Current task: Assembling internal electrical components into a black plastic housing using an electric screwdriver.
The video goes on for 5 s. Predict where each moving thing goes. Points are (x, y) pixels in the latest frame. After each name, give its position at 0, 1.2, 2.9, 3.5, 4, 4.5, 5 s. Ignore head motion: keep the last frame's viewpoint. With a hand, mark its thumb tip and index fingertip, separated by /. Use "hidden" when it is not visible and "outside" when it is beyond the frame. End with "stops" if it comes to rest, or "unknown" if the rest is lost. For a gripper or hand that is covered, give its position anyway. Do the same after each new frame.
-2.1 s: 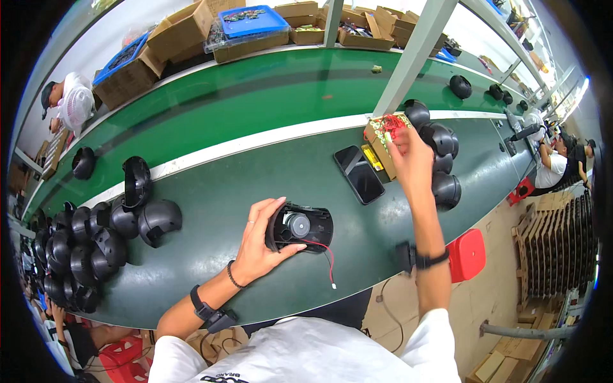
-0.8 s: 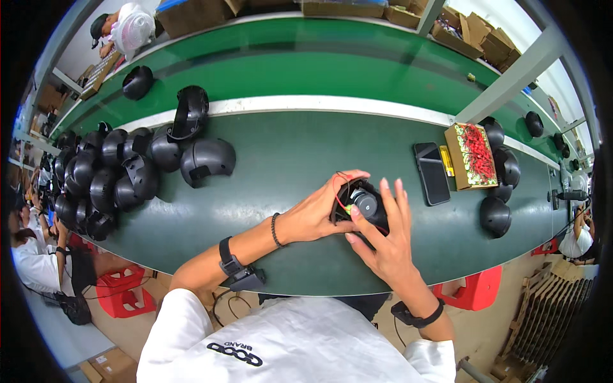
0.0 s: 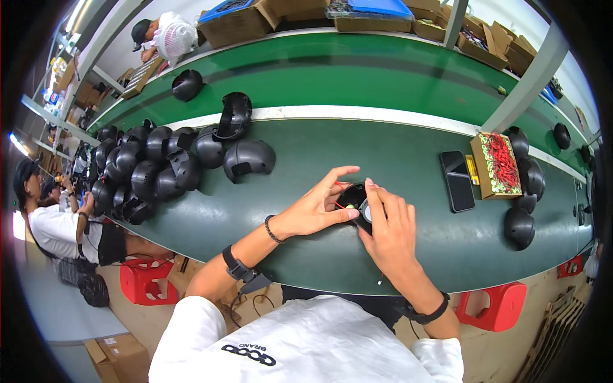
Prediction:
black housing half with speaker: (358, 204) (367, 201) (383, 204) (383, 205) (388, 208) (385, 206) (378, 199)
green battery with red wire: (351, 208) (359, 199) (373, 200) (373, 201) (375, 197) (376, 203) (357, 181)
left hand: (357, 214)/(361, 173) (351, 219)/(351, 213) (365, 209)/(371, 170) (365, 214)/(371, 172) (370, 213)/(375, 170) (370, 214)/(376, 173) (361, 193)/(347, 164)
right hand: (365, 228)/(371, 182) (364, 217)/(388, 173) (378, 213)/(395, 175) (376, 212)/(394, 177) (393, 214)/(415, 182) (399, 236)/(404, 223) (361, 245)/(364, 239)

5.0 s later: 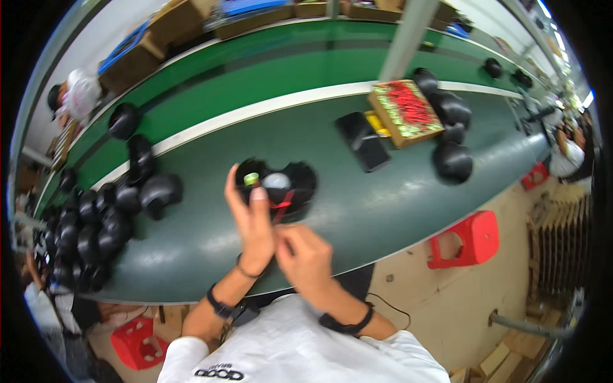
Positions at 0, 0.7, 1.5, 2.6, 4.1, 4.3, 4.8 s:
black housing half with speaker: (278, 189) (268, 203) (252, 180) (261, 183) (226, 64) stops
black plastic cover shell: (452, 162) (440, 175) (303, 205) (287, 184) (245, 51) stops
left hand: (257, 190)/(237, 167) (255, 191)/(262, 170) (280, 207)/(287, 179) (281, 218)/(294, 190) (230, 83)/(226, 82) (221, 188)/(227, 167) (183, 244)/(177, 227)
right hand: (280, 238)/(279, 232) (424, 190)/(461, 155) (303, 259)/(303, 182) (299, 274)/(308, 198) (304, 212)/(315, 170) (301, 216)/(310, 173) (310, 211)/(315, 179)

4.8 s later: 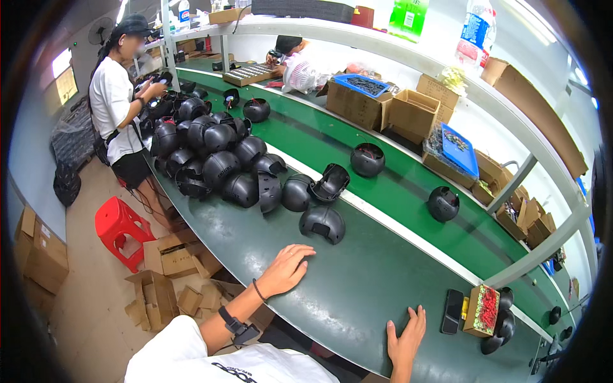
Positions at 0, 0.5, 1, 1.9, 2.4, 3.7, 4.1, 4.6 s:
left hand: (302, 264)/(312, 252) (308, 263)/(314, 254) (308, 259)/(312, 251) (306, 263)/(312, 254) (311, 268)/(317, 257) (395, 236)/(400, 234) (394, 240)/(400, 241) (394, 242)/(401, 242)
right hand: (391, 326)/(412, 311) (395, 321)/(411, 306) (396, 321)/(408, 305) (389, 328)/(404, 308) (392, 330)/(406, 312) (413, 240)/(401, 242) (404, 246)/(400, 245) (403, 247)/(400, 246)

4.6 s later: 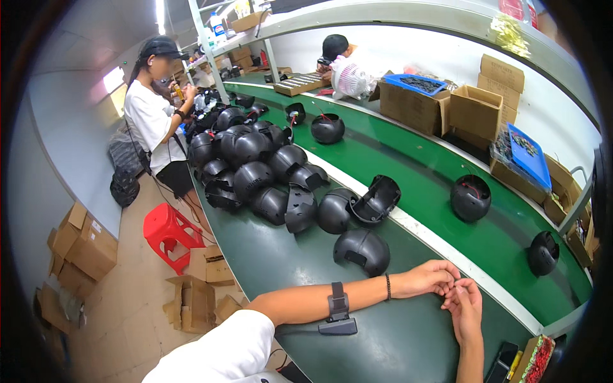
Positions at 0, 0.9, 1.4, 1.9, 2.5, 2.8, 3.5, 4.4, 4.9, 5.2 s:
left hand: (450, 278)/(458, 277) (449, 278)/(457, 278) (452, 279)/(458, 279) (450, 278)/(457, 278) (446, 281)/(454, 280) (447, 277)/(455, 277) (448, 278)/(456, 278) (441, 263)/(444, 265) (439, 262)/(441, 265) (450, 281)/(456, 281)
right hand: (459, 285)/(457, 284) (460, 284)/(457, 283) (461, 284)/(459, 284) (460, 284)/(457, 284) (455, 289)/(453, 287) (456, 285)/(453, 284) (457, 286)/(454, 285) (446, 274)/(444, 277) (437, 266)/(433, 264) (456, 289)/(454, 287)

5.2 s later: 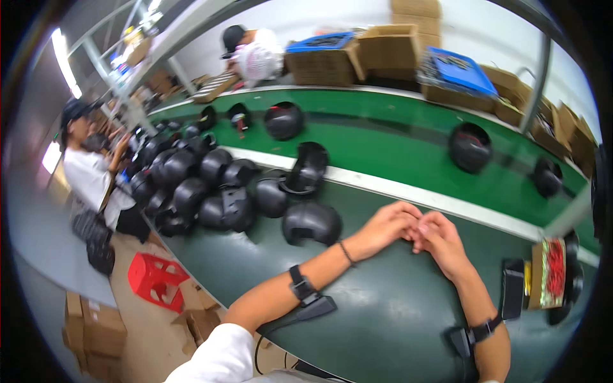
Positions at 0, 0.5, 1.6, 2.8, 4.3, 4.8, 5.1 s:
black housing half with speaker and battery: (239, 116) (239, 116) (239, 116) (239, 119) (396, 291) (391, 299) (389, 299)
left hand: (410, 218)/(417, 216) (408, 219)/(415, 214) (408, 217)/(415, 215) (264, 131)/(264, 135) (399, 351)/(401, 341) (364, 290)/(365, 283) (371, 299)/(366, 294)
right hand: (419, 224)/(416, 223) (418, 222)/(416, 223) (417, 221)/(415, 222) (422, 235)/(418, 232) (388, 302)/(413, 249) (387, 312)/(394, 261) (386, 313)/(394, 262)

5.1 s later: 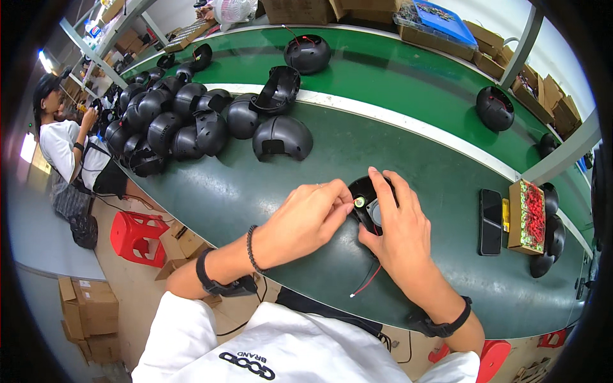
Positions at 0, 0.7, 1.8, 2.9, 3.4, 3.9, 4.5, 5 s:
black housing half with speaker and battery: (369, 202) (376, 200) (368, 151) (314, 170) (255, 207) (306, 213) (315, 219) (311, 213)
black plastic cover shell: (283, 137) (283, 137) (283, 137) (283, 137) (275, 143) (352, 216) (355, 220) (353, 212)
left hand: (350, 210)/(344, 205) (357, 219)/(358, 216) (366, 173)/(350, 117) (293, 168)/(298, 152) (254, 186)/(255, 176) (318, 189)/(325, 167) (328, 199)/(338, 175) (329, 177)/(343, 166)
right hand: (366, 231)/(372, 172) (370, 212)/(387, 166) (399, 184)/(400, 173) (317, 227)/(317, 219) (283, 154)/(262, 120) (350, 205)/(349, 177) (357, 213)/(349, 180) (361, 190)/(363, 163)

